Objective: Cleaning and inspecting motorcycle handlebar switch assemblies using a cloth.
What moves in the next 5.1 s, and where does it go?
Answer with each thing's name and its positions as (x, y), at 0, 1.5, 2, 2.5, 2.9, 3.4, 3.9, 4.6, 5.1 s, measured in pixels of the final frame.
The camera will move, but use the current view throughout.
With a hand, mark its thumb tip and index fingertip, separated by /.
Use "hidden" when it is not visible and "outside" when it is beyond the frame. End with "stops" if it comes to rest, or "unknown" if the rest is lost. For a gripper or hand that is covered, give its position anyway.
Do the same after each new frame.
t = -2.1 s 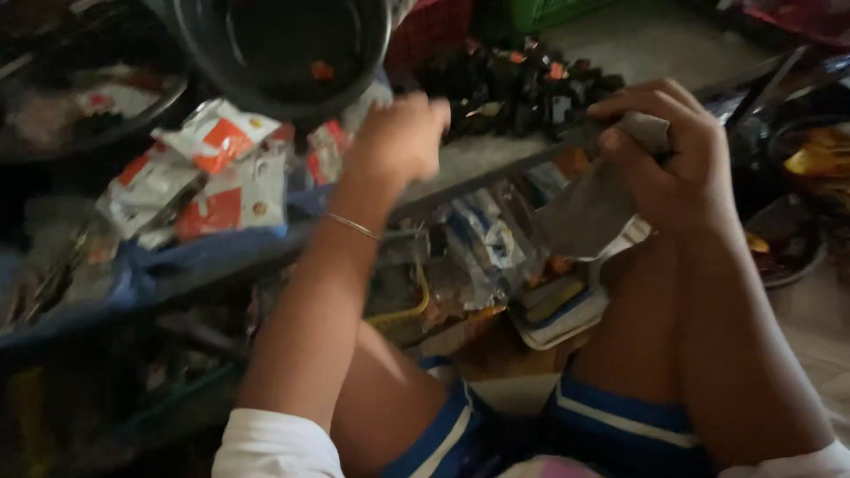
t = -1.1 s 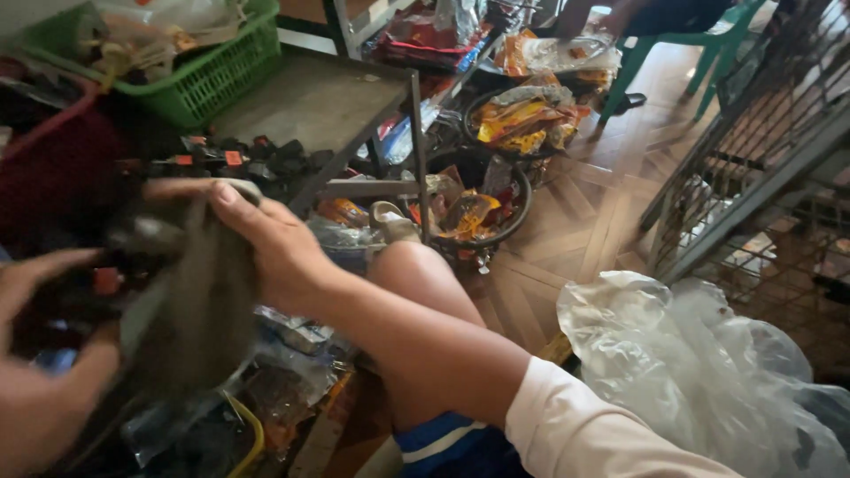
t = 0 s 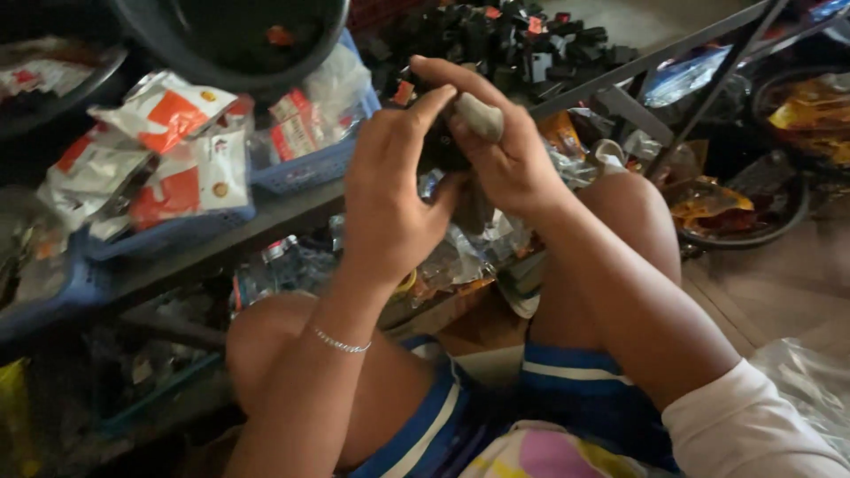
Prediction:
grey-green cloth: (478, 146) (493, 143) (438, 173) (478, 139) (543, 119) (577, 101) (613, 97) (584, 104) (595, 89)
black plastic switch: (436, 137) (351, 106) (406, 156) (415, 151) (316, 113) hidden hidden hidden hidden
black plastic switch: hidden hidden hidden hidden hidden hidden hidden (401, 94) (353, 74)
left hand: (453, 174)/(449, 93) (328, 102)/(381, 54) (398, 131)/(437, 146) (409, 131)/(404, 122) (281, 104)/(315, 103) (370, 61)/(372, 59) (396, 61)/(390, 68) (395, 90)/(399, 28) (351, 84)/(352, 41)
right hand: (455, 124)/(427, 69) (495, 85)/(470, 74) (408, 155)/(379, 109) (484, 58)/(480, 48) (559, 20)/(562, 10) (629, 1)/outside (681, 7)/outside (610, 32)/(589, 7) (488, 44)/(501, 23)

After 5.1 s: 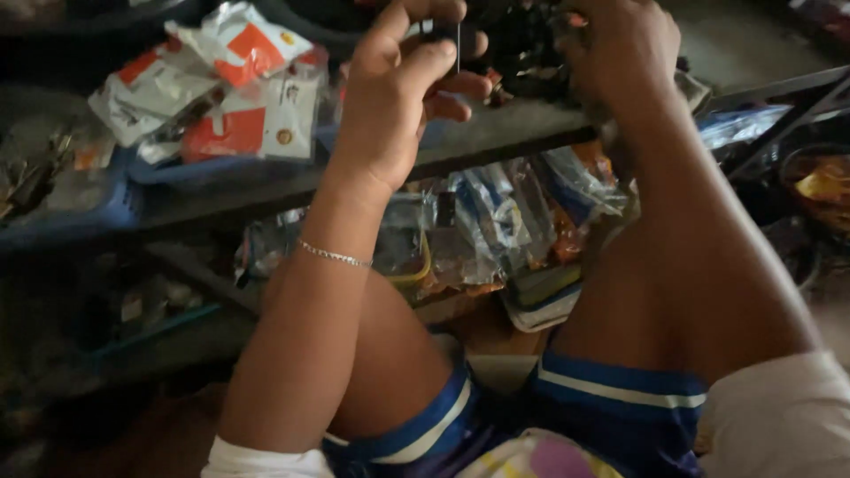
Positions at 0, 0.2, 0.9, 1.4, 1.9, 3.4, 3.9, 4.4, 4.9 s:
grey-green cloth: (671, 100) (654, 93) (529, 118) (518, 126) (513, 161) (548, 150) (557, 145) (621, 100) (503, 193)
black plastic switch: (449, 42) (413, 48) hidden hidden hidden hidden hidden (545, 112) (496, 119)
small paper label: hidden hidden hidden (457, 88) (456, 81) hidden hidden outside outside
left hand: (444, 53)/(456, 6) (422, 49)/(441, 34) (435, 53)/(449, 52) (467, 74)/(479, 72) (485, 92)/(480, 82) (205, 128)/(216, 112) (418, 44)/(412, 29) (548, 138)/(539, 95) (505, 124)/(511, 73)
right hand: (564, 38)/(582, 17) (536, 57)/(553, 33) (529, 42)/(549, 18) (508, 65)/(517, 58) (514, 83)/(509, 73) (530, 68)/(530, 57) (573, 29)/(569, 28) (696, 3)/(638, 9) (514, 101)/(488, 84)

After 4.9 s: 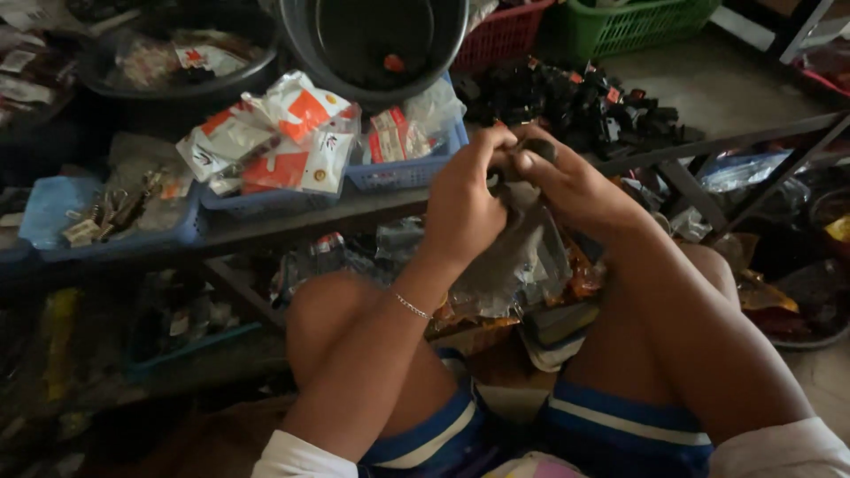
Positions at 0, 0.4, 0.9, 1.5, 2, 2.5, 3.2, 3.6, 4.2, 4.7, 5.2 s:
grey-green cloth: (511, 232) (542, 234) (636, 162) (617, 178) (635, 192) (626, 178) (541, 175) (544, 175) (547, 182) (554, 177) (522, 184)
black plastic switch: (505, 170) (525, 192) hidden hidden hidden hidden hidden hidden hidden hidden hidden
orange-red button switch: (488, 133) (488, 133) (488, 133) (488, 133) (512, 133) (512, 133) (510, 133) (502, 144) (504, 147) (506, 147) (504, 133)
left hand: (513, 174)/(516, 134) (547, 189)/(544, 169) (490, 360)/(501, 356) (361, 76)/(376, 60) (409, 104)/(420, 90) (510, 158)/(524, 150) (498, 140)/(506, 135) (495, 144)/(509, 134) (495, 142)/(508, 118) (495, 130)/(511, 150) (493, 138)/(500, 131)
right hand: (520, 156)/(499, 142) (582, 160)/(537, 156) (670, 85)/(662, 75) (601, 125)/(602, 100) (527, 154)/(513, 117) (501, 172)/(501, 143) (520, 157)/(517, 118) (521, 152)/(518, 120) (539, 143)/(531, 112) (556, 132)/(558, 108) (515, 145)/(506, 114)

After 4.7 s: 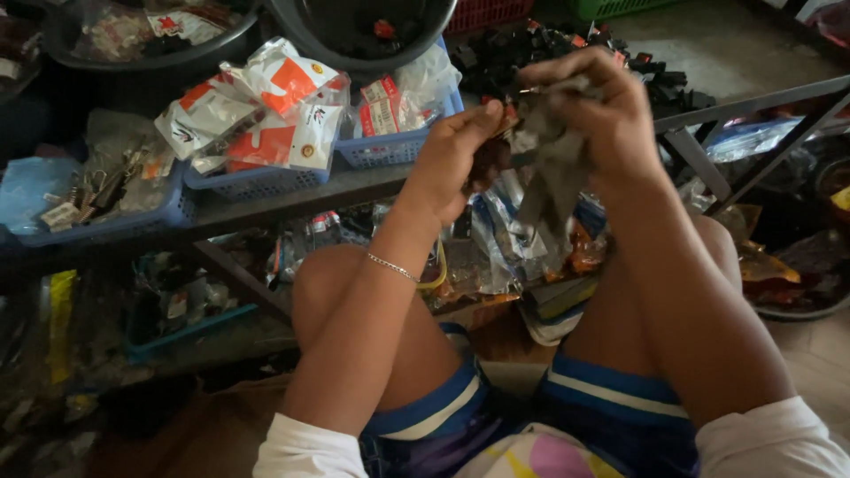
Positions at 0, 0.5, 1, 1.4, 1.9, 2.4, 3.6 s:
grey-green cloth: (555, 153) (521, 161) (520, 151) (558, 121) (548, 130) (543, 141) (538, 135)
orange-red button switch: (505, 117) (501, 102) (485, 108) (489, 95) (492, 113) (494, 110) (484, 110)
left hand: (491, 103)/(509, 125) (489, 112)/(496, 104) (476, 104)/(480, 96) (472, 101)/(471, 83) (493, 112)/(493, 76) (498, 119)/(501, 100) (492, 123)/(496, 88)
right hand: (557, 104)/(559, 76) (513, 119)/(503, 84) (508, 133)/(489, 77) (526, 119)/(524, 91) (518, 122)/(518, 103) (517, 130)/(516, 115) (507, 123)/(513, 102)

